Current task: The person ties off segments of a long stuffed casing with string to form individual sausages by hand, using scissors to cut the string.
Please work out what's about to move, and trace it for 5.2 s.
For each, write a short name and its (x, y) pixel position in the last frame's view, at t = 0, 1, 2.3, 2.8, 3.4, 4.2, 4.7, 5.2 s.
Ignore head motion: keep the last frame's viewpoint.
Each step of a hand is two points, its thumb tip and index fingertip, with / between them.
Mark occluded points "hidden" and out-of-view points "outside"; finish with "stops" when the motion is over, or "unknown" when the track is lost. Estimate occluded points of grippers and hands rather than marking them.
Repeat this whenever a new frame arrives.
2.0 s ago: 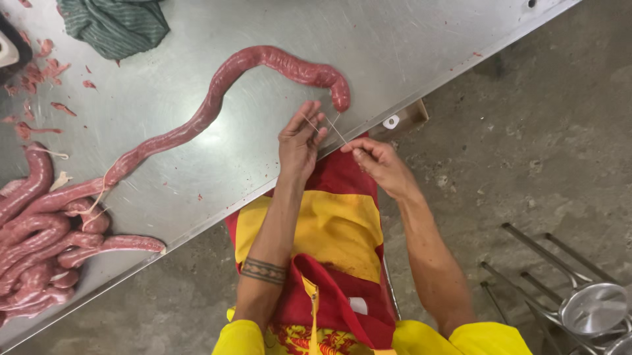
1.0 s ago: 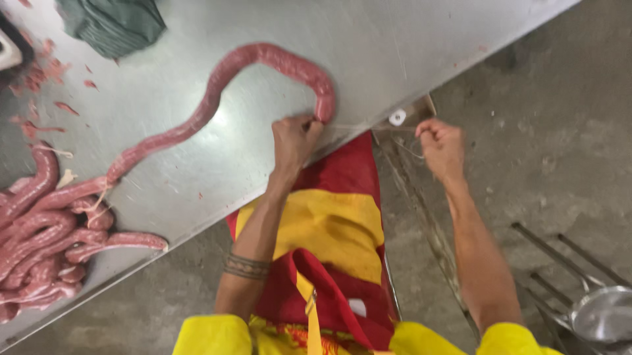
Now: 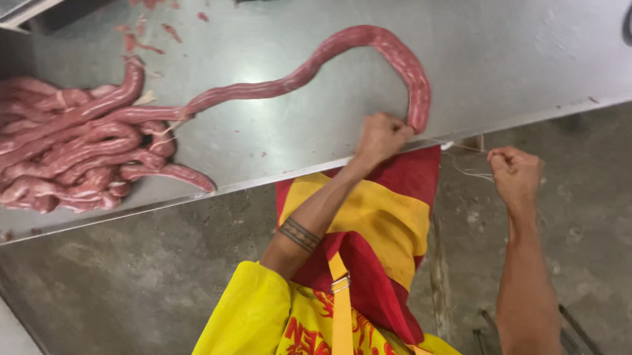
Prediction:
long stuffed sausage casing: (314, 65) (313, 87) (297, 33) (290, 31) (309, 49) (369, 51) (394, 63) (395, 59)
left hand: (412, 135)/(406, 136) (182, 163)/(177, 132) (448, 72)/(446, 56) (387, 57)/(384, 52) (357, 43)/(346, 45) (293, 65)/(284, 70) (269, 93)/(264, 96) (256, 105)/(251, 114)
right hand: (496, 157)/(487, 157) (432, 95)/(451, 81) (450, 76)/(450, 70) (448, 82)/(448, 75) (504, 66)/(496, 61) (482, 39)/(475, 33) (498, 20)/(494, 16) outside

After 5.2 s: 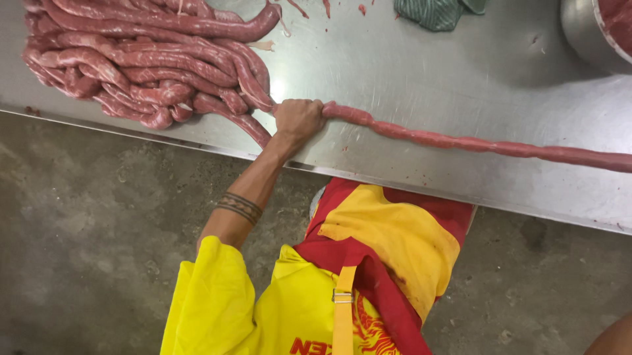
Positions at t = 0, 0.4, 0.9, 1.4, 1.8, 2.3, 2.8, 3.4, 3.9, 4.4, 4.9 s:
long stuffed sausage casing: (474, 144) (395, 137) (390, 133) (411, 134) (414, 142) (434, 130) (420, 114) (406, 124) (390, 136) (391, 118) (400, 131)
white string: hidden hidden (544, 194) (544, 194) (552, 192) (562, 189) (563, 222) (471, 217) (534, 176) stops
left hand: (326, 111)/(315, 116) (269, 179)/(270, 145) (345, 147)/(349, 131) (369, 152)/(368, 122) (424, 152)/(427, 113) (498, 153)/(514, 135) (502, 137)/(528, 119) (508, 138)/(525, 126) (357, 152)/(354, 140) (355, 135)/(349, 126) outside
right hand: (600, 139)/(597, 139) (544, 156)/(542, 149) (370, 130)/(381, 101) (476, 132)/(500, 109) (500, 144)/(517, 124) (583, 189)/(583, 160) outside/(551, 350) (455, 320)/(450, 311) (553, 326)/(556, 322) (426, 118)/(452, 84) (554, 209)/(577, 206)

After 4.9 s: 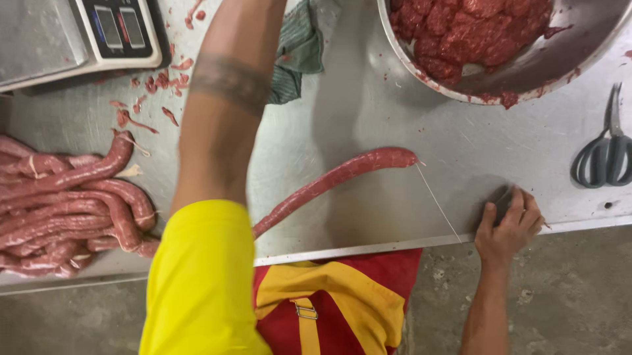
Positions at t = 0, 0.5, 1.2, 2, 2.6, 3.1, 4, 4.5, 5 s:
long stuffed sausage casing: (296, 200) (296, 200) (299, 192) (300, 199) (315, 190) (306, 177) (307, 190) (302, 200) (294, 201)
white string: (438, 204) (438, 204) (438, 204) (438, 204) (432, 159) (476, 210) (429, 229) (461, 192) (388, 210)
left hand: (295, 24)/(291, 16) (106, 115)/(74, 98) (437, 144)/(430, 104) (274, 221)/(270, 201) (409, 161)/(420, 132) (418, 136)/(428, 105) (392, 143)/(402, 120) (370, 159)/(397, 149) (372, 147)/(372, 131)
right hand: (493, 204)/(517, 190) (502, 191)/(519, 178) (506, 169)/(521, 156) (376, 148)/(389, 115) (471, 184)/(491, 142) (564, 351)/(574, 350) (473, 335)/(465, 319) (561, 277)/(584, 264) (405, 271)/(414, 252)

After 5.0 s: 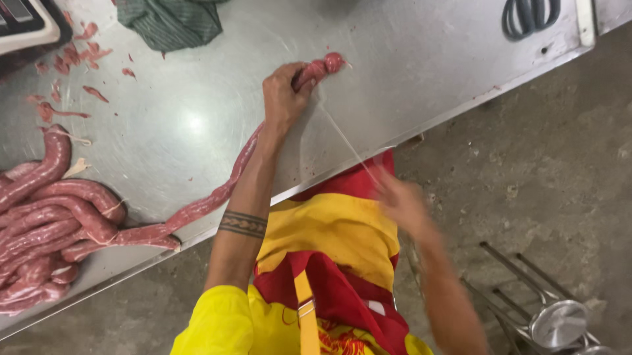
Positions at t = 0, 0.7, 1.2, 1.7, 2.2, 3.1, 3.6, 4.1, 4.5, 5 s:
long stuffed sausage casing: (245, 156) (236, 160) (237, 163) (223, 170) (236, 171) (241, 167) (226, 167) (243, 170) (240, 167) (235, 172)
white string: (348, 144) (397, 110) (333, 149) (398, 118) (290, 125) (329, 117) (359, 194) (332, 127) (316, 165) (366, 163)
left hand: (311, 83)/(306, 66) (300, 109)/(314, 89) (292, 95)/(284, 80) (287, 113)/(300, 94) (279, 109)/(265, 91) (268, 133)/(244, 100) (261, 133)/(263, 113) (265, 155)/(234, 123) (255, 145)/(249, 137) (276, 150)/(272, 122)
right hand: (378, 195)/(381, 174) (503, 168)/(521, 155) (377, 207)/(372, 181) (521, 187)/(545, 170) (332, 184)/(321, 145) (344, 84)/(348, 69) (461, 288)/(449, 273) (368, 94)/(384, 70) (351, 235)/(359, 185) (306, 147)/(308, 128)

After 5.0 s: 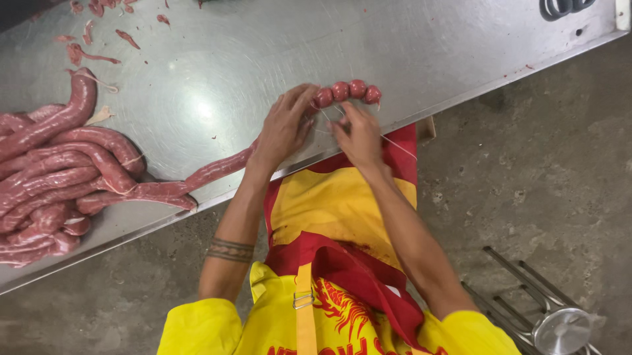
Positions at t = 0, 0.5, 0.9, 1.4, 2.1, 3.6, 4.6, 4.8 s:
long stuffed sausage casing: (267, 138) (274, 131) (279, 133) (277, 126) (263, 132) (275, 74) (286, 67) (288, 64)
white string: (395, 144) (328, 111) (328, 128) (319, 132) (396, 172) (381, 91) (406, 106) (421, 141)
left hand: (309, 122)/(311, 91) (304, 88)/(311, 74) (309, 119)/(305, 107) (303, 108)/(296, 106) (290, 130)/(302, 121) (255, 141)/(249, 135) (334, 47)/(347, 36) (331, 48)/(348, 34)
right hand: (336, 125)/(341, 105) (321, 123)/(322, 116) (318, 107)/(319, 108) (335, 134)/(338, 139) (510, 239)/(501, 225) (242, 116)/(230, 79) (476, 182)/(480, 169) (510, 247)/(500, 243)

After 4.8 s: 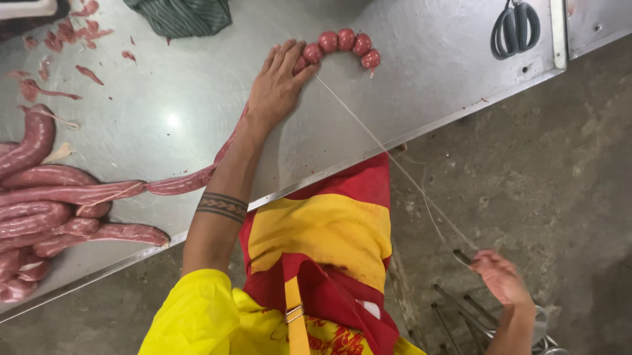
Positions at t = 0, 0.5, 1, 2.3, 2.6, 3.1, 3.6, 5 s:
long stuffed sausage casing: (257, 101) (260, 108) (255, 112) (258, 122) (259, 116) (258, 122) (267, 127) (269, 118)
white string: (393, 160) (430, 135) (325, 83) (368, 162) (370, 196) (412, 135) (397, 130) (389, 141)
left hand: (298, 84)/(314, 70) (294, 91)/(321, 75) (292, 84)/(280, 54) (297, 98)/(290, 78) (295, 100)/(310, 87) (304, 112)/(308, 95) (305, 108)/(308, 100) (308, 107)/(327, 85)
right hand: (480, 260)/(471, 256) (549, 214)/(579, 201) (308, 139)/(304, 98) (443, 227)/(442, 204) (459, 280)/(450, 271) (534, 187)/(544, 179) (339, 181)/(347, 120) (445, 228)/(439, 215)

